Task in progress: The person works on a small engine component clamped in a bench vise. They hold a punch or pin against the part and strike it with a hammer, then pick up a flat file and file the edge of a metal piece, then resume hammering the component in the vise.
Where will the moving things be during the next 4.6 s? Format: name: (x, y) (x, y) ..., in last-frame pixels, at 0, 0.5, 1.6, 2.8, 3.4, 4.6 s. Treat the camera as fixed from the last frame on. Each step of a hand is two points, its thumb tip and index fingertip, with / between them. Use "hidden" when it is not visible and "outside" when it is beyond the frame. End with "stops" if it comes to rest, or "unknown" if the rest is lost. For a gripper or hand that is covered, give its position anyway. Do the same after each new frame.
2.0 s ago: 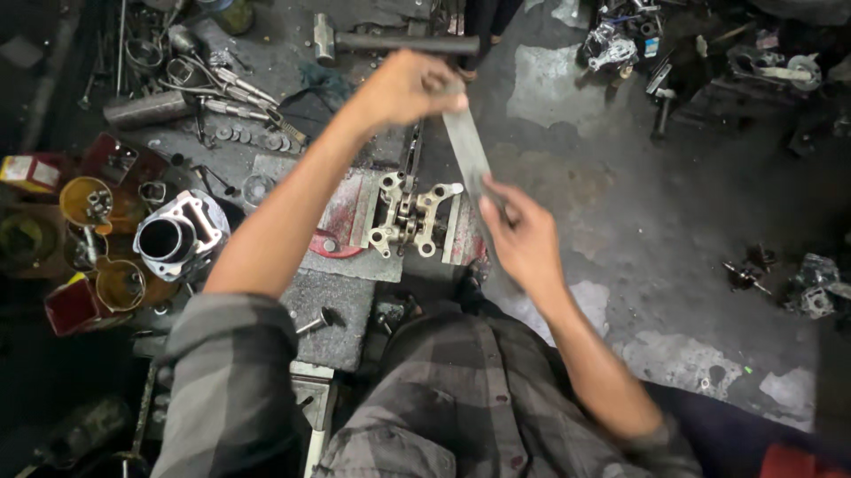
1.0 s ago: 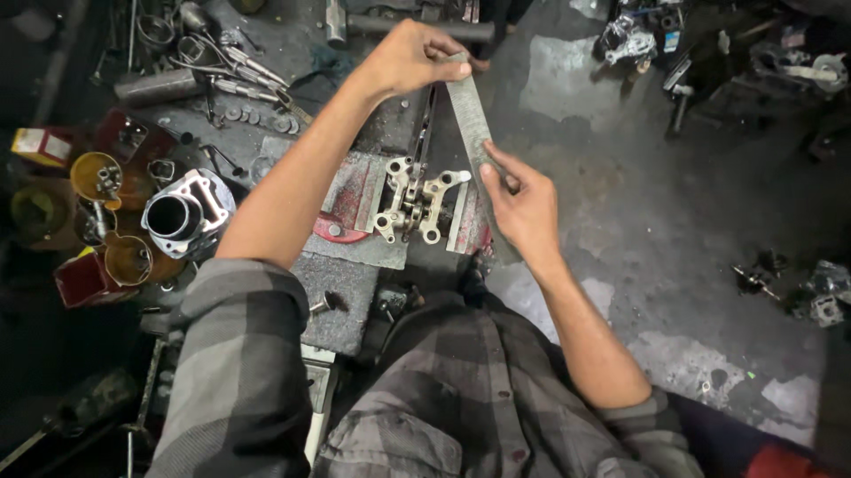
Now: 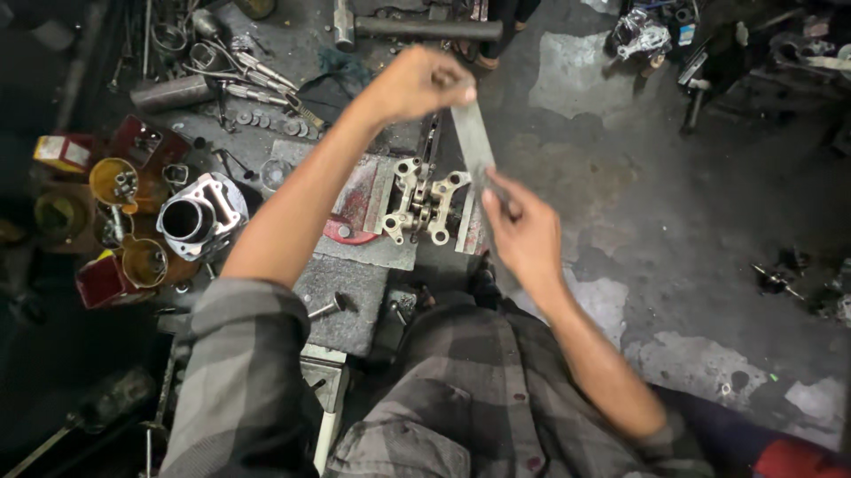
flat metal file: (483, 173) (485, 189) (484, 193) (484, 148) (487, 147) (501, 217)
left hand: (472, 95)/(471, 83) (475, 109)/(473, 95) (472, 108)/(472, 99) (473, 67)/(470, 58) unknown
right hand: (489, 197)/(495, 173) (491, 210)/(497, 188) (490, 211)/(495, 186) (488, 177)/(493, 149) (494, 172)/(500, 146) (506, 225)/(511, 195)

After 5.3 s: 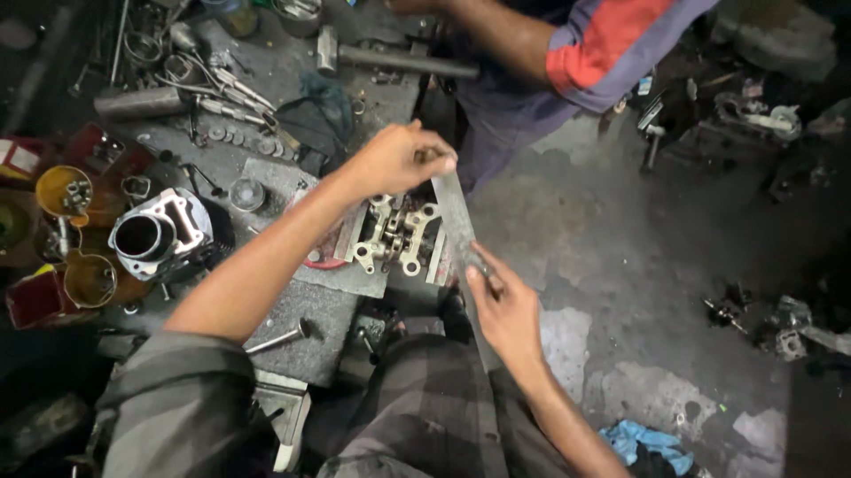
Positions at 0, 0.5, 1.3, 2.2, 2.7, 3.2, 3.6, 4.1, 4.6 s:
flat metal file: (465, 252) (467, 269) (462, 183) (463, 266) (467, 273) (465, 248) (462, 180) (460, 197) (465, 242)
left hand: (447, 163)/(446, 156) (452, 171)/(451, 164) (454, 108)/(456, 98) (447, 170)/(449, 161) (449, 174)/(450, 164) (450, 155)/(451, 144) (457, 102)/(459, 92) (456, 118)/(457, 108) (452, 150)/(454, 140)
right hand: (470, 269)/(475, 241) (471, 277)/(478, 249) (466, 211)/(472, 185) (468, 273)/(474, 245) (472, 278)/(477, 250) (471, 262)/(476, 234) (467, 204)/(481, 175) (465, 221)/(485, 191) (465, 251)/(480, 222)

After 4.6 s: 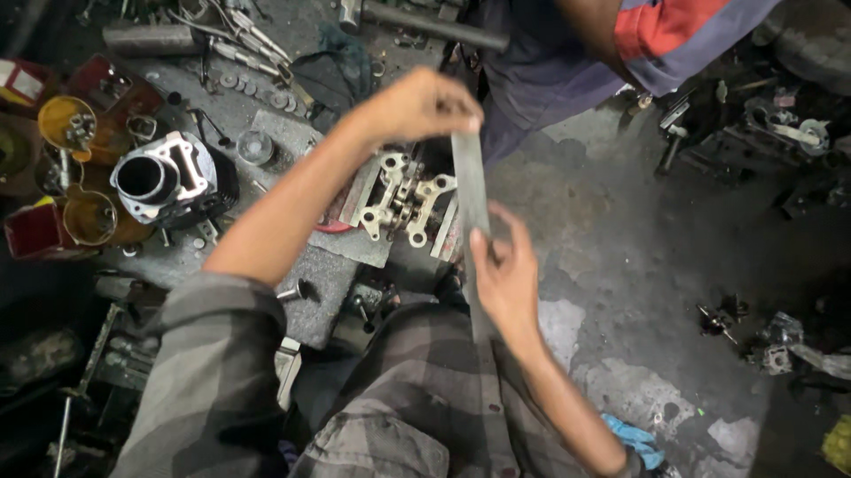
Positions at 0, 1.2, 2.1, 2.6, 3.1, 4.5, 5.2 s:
flat metal file: (475, 223) (477, 230) (484, 149) (562, 255) (510, 213) (328, 68) (317, 45)
left hand: (473, 125)/(476, 116) (474, 136)/(477, 123) (497, 56)/(500, 45) (372, 153)/(370, 137) (426, 274)/(356, 229) (463, 269)/(367, 238) (475, 266)/(384, 233)
right hand: (475, 232)/(492, 204) (478, 247)/(501, 218) (488, 161)/(521, 139) (558, 268)/(571, 243) (516, 221)/(516, 202) (327, 67)/(331, 43) (341, 66)/(313, 34)

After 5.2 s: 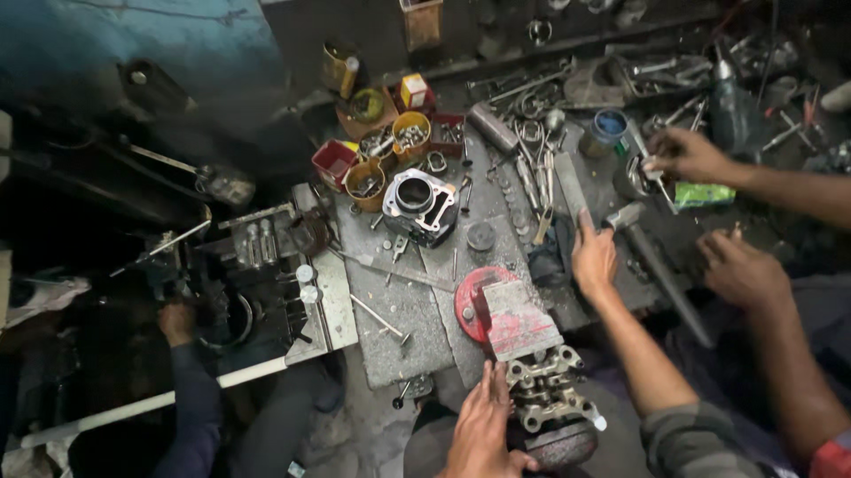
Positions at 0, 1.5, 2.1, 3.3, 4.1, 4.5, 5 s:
short sledge hammer: (649, 256) (649, 256) (649, 256) (649, 256) (649, 256) (638, 246) (648, 367)
thin steel pin punch: (455, 262) (455, 262) (443, 262) (375, 309) (390, 370) (460, 407) (590, 409)
left hand: (528, 468)/(495, 368) (519, 452)/(482, 362) (453, 259)/(444, 254) (370, 314)/(376, 311) (389, 373)/(388, 362) (464, 405)/(464, 393) (576, 406)/(590, 399)
right hand: (576, 232)/(581, 201) (538, 242)/(556, 215) (546, 258)/(556, 232) (570, 251)/(594, 231) (587, 216)/(596, 211) (623, 248)/(643, 229) (635, 371)/(639, 367)

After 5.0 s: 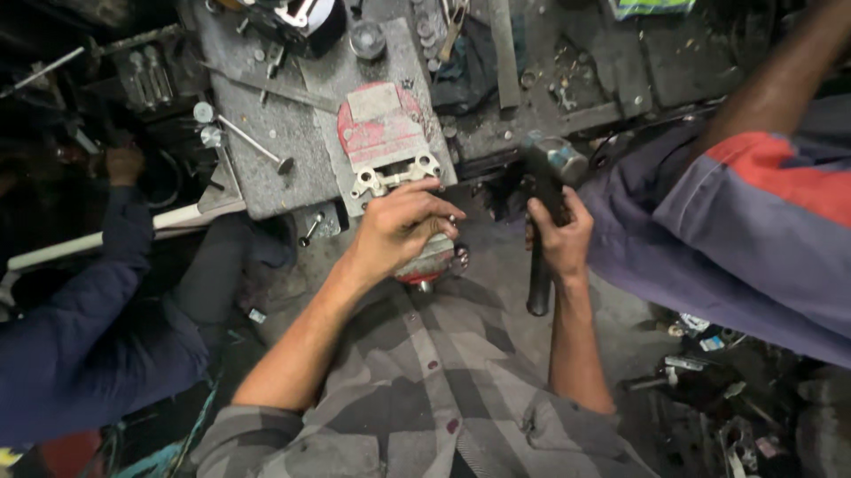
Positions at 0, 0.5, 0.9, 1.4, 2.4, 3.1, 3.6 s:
short sledge hammer: (548, 199) (529, 246) (557, 261) (532, 268) (536, 272) (582, 266) (543, 259)
right hand: (531, 201)/(538, 199) (512, 257)/(520, 240) (538, 285)/(545, 231) (511, 284)/(506, 237) (524, 287)/(518, 231) (567, 304)/(563, 239) (521, 277)/(516, 230)

